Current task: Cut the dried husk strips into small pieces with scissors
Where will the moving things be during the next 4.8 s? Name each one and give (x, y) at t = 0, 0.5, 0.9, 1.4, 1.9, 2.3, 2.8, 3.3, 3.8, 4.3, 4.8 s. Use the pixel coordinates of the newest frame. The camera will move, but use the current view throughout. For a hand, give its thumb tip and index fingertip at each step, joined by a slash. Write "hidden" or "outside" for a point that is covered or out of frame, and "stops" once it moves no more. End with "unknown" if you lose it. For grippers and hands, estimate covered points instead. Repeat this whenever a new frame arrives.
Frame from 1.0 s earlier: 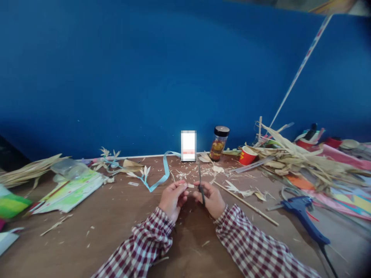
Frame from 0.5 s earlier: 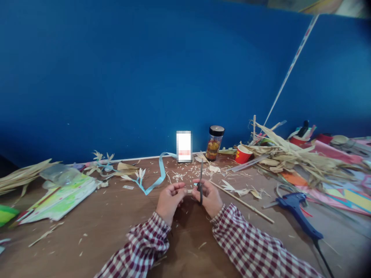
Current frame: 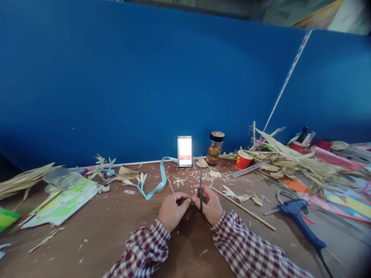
black scissors: (201, 192) (202, 192) (199, 194) (192, 207) stops
small dried husk strip: (191, 200) (191, 200) (183, 188) (180, 186) stops
left hand: (190, 200)/(192, 202) (191, 200)/(192, 203) (184, 190)/(184, 192) (181, 187)/(181, 187) stops
right hand: (192, 200)/(194, 188) (193, 198)/(195, 187) (192, 198)/(192, 190) (186, 207)/(183, 202) (186, 210)/(181, 204) (186, 210)/(182, 206) (186, 209)/(183, 206) stops

